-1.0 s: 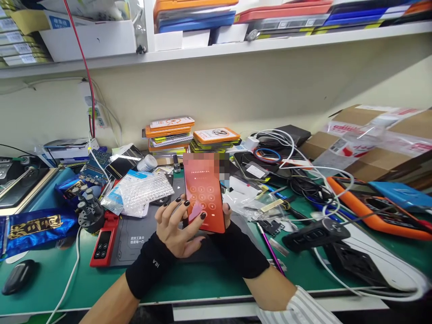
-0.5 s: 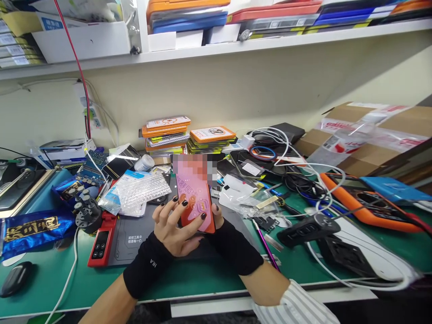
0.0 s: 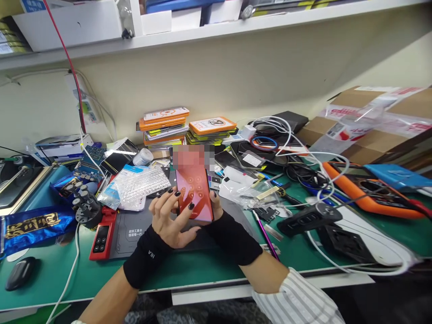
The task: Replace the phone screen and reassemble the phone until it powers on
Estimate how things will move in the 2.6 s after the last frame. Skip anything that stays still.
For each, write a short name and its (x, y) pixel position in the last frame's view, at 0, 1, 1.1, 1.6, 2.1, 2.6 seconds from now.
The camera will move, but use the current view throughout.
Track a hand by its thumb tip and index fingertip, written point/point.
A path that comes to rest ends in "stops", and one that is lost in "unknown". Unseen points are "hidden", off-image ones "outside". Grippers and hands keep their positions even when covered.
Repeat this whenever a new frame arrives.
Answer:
smartphone with red screen: (193, 185) (188, 184) (188, 185) (188, 183) (171, 222) (155, 201)
left hand: (197, 224)/(193, 206) (184, 208)/(187, 209) (183, 208)/(187, 209) (189, 214)/(181, 202) unknown
right hand: (202, 187)/(172, 190) (194, 187)/(178, 188) (194, 187)/(178, 189) (196, 187)/(177, 188) (190, 213)/(155, 236) (180, 213)/(169, 218)

